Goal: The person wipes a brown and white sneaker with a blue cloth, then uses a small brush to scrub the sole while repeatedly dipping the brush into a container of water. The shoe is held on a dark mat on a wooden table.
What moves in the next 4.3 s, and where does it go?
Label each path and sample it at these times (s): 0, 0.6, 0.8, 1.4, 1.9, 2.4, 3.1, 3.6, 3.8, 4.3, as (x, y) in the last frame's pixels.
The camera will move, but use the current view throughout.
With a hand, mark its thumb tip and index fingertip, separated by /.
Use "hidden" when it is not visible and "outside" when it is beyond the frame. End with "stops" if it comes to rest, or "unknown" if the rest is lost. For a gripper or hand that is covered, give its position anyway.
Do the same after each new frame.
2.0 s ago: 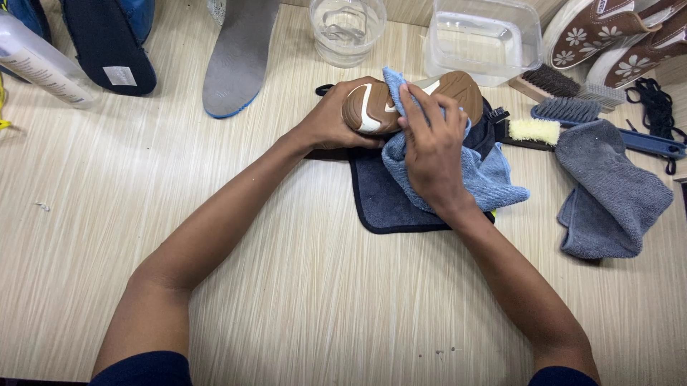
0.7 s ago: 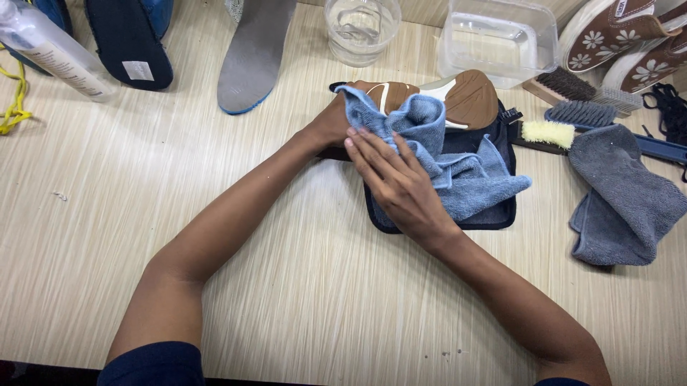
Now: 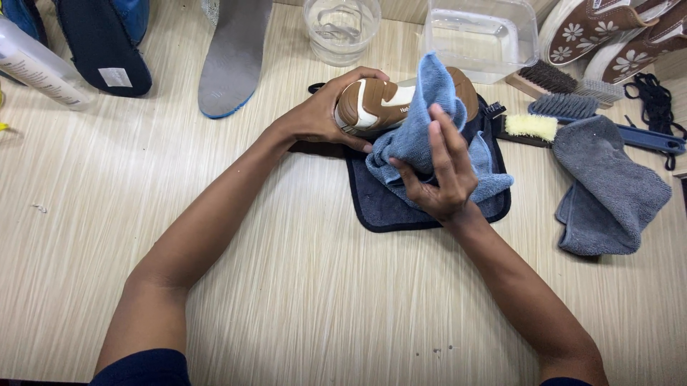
brown and white sneaker: (404, 103) (401, 109) (406, 111) (414, 118) (408, 117) (413, 125) (413, 111) (401, 95) (400, 93) (387, 89)
light blue cloth: (425, 139) (420, 153) (431, 141) (431, 148) (478, 137) (471, 146) (438, 180) (435, 181) (433, 180) (433, 165)
left hand: (371, 152)/(387, 83) (372, 151)/(382, 118) (370, 149)/(392, 110) (361, 159)/(379, 130) (360, 147)/(399, 96) (371, 143)/(397, 110) (368, 123)/(385, 95) (349, 122)/(363, 95) (329, 117)/(372, 80) (334, 89)/(355, 71)
right hand: (393, 156)/(432, 127) (414, 127)/(417, 109) (451, 128)/(449, 96) (383, 168)/(383, 157) (510, 119)/(507, 109) (497, 118)/(496, 99) (453, 173)/(442, 172) (417, 193)/(416, 183) (456, 172)/(425, 165) (449, 122)/(464, 96)

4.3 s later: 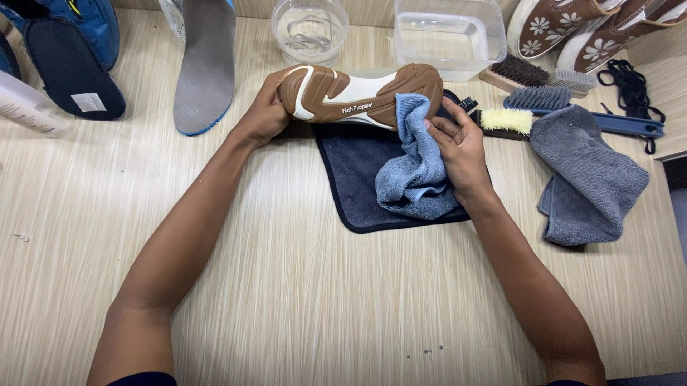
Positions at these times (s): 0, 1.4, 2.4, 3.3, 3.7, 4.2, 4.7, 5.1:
brown and white sneaker: (361, 95) (323, 128) (301, 121) (298, 117) (298, 119) (298, 119) (299, 119) (304, 123)
light blue cloth: (415, 166) (406, 174) (415, 166) (415, 166) (415, 166) (405, 166) (502, 196) (476, 185)
small black brush: (467, 105) (467, 105) (464, 111) (459, 111) (456, 99) (433, 124) (592, 150) (515, 40)
left hand: (309, 99)/(327, 81) (338, 124)/(316, 129) (347, 161)/(359, 77) (364, 149)/(346, 56) (357, 147)/(347, 63) (358, 149)/(350, 65) (359, 151)/(353, 66) (358, 176)/(363, 86)
right hand: (425, 124)/(439, 97) (416, 137)/(415, 134) (453, 117)/(468, 130) (463, 114)/(462, 92) (482, 90)/(468, 64) (398, 154)/(418, 112) (548, 169)/(574, 138) (512, 50)/(517, 40)

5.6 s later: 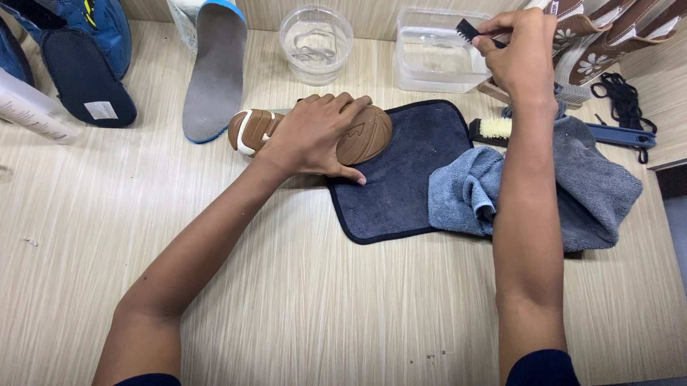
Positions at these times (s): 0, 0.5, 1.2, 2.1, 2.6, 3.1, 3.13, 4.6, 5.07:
brown and white sneaker: (310, 132) (311, 133) (317, 151) (332, 164) (322, 184) (317, 147) (314, 141) (344, 191) (342, 189)
small black brush: (485, 38) (475, 40) (412, 125) (414, 126) (403, 125) (430, 131) (431, 130) (417, 125) (427, 119)
dark navy mat: (404, 170) (404, 170) (404, 171) (405, 175) (404, 181) (388, 200) stops
left hand: (367, 189)/(367, 101) (369, 174)/(362, 101) (376, 172)/(368, 106) (379, 169)/(355, 119) (365, 142)/(365, 127) (349, 139)/(359, 80) (346, 135)/(358, 81) (382, 182)/(386, 118) (380, 180)/(386, 119)
right hand: (476, 39)/(476, 30) (462, 36)/(462, 28) (397, 118)/(396, 112) (391, 119)/(387, 115) (386, 124)/(382, 114) (398, 128)/(413, 103) (394, 128)/(414, 104) (395, 115)/(398, 118) (396, 112)/(403, 117)

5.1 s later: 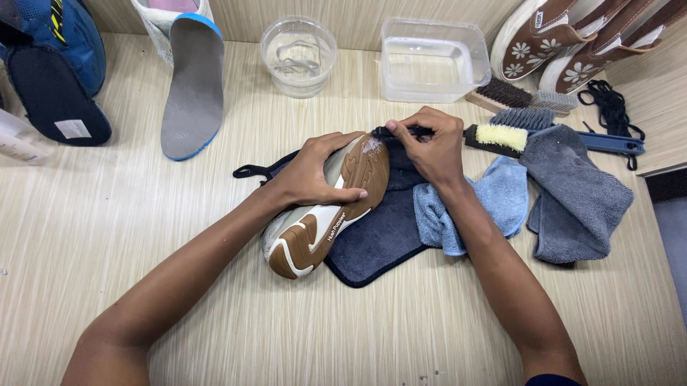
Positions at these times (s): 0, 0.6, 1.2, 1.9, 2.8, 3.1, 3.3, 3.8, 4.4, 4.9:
brown and white sneaker: (327, 206) (327, 206) (330, 204) (332, 201) (332, 198) (332, 200) (333, 200) (331, 200) (328, 196) (307, 191)
small black brush: (413, 132) (407, 142) (417, 136) (428, 128) (423, 127) (412, 140) (424, 134) (423, 131) (412, 141) (412, 145)
left hand: (366, 196)/(371, 132) (366, 193)/(370, 131) (369, 192)/(376, 131) (368, 187)/(373, 131) (368, 183)/(371, 128) (367, 182)/(372, 127) (367, 179)/(372, 127) (364, 179)/(370, 129) (362, 179)/(374, 133) (341, 175)/(369, 134)
right hand: (382, 125)/(389, 130) (381, 132)/(402, 135) (404, 124)/(410, 132) (409, 114)/(416, 123) (409, 115)/(415, 131) (398, 125)/(413, 137) (410, 120)/(420, 134) (408, 117)/(424, 131) (393, 128)/(414, 143) (388, 134)/(408, 151)

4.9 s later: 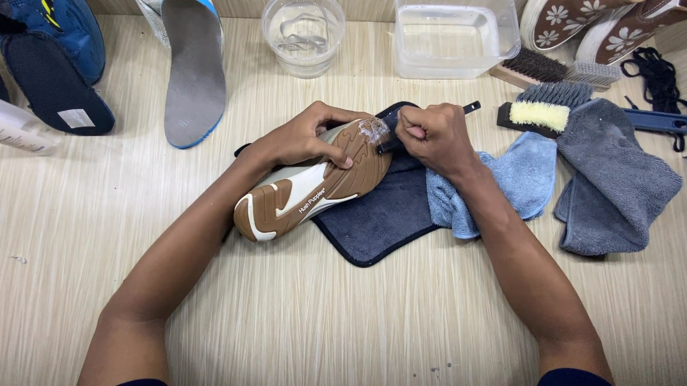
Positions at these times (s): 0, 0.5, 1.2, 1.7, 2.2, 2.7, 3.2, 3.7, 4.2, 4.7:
small black brush: (427, 129) (429, 125) (438, 118) (434, 123) (431, 125) (449, 71) (478, 18) (474, 17) (430, 106) (422, 113)
left hand: (350, 163)/(380, 118) (341, 162)/(378, 127) (333, 160)/(375, 121) (334, 162)/(376, 121) (337, 164)/(377, 125) (342, 158)/(375, 122) (344, 149)/(372, 113) (344, 150)/(373, 113) (347, 153)/(378, 106) (344, 136)/(383, 107)
right hand: (401, 116)/(423, 135) (398, 116)/(424, 141) (411, 104)/(439, 131) (407, 113)/(435, 139) (405, 117)/(429, 141) (447, 53)/(448, 60) (473, 25)/(465, 9) outside/(458, 17) (404, 88)/(417, 113) (399, 97)/(416, 116)

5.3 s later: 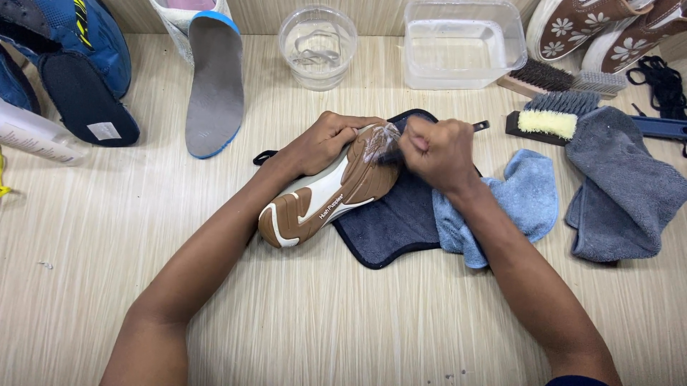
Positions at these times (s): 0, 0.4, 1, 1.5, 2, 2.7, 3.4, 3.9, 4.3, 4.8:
small black brush: (432, 140) (448, 131) (422, 135) (441, 131) (438, 128) (441, 132) (428, 126) (429, 125) (413, 142) (405, 141)
right hand: (411, 131)/(425, 153) (428, 118)/(441, 134) (399, 121)/(408, 145) (414, 122)/(425, 149) (408, 116)/(424, 144) (417, 120)/(432, 142) (410, 110)/(426, 131) (410, 106)/(425, 129) (379, 131)/(397, 155) (378, 128)/(392, 154)

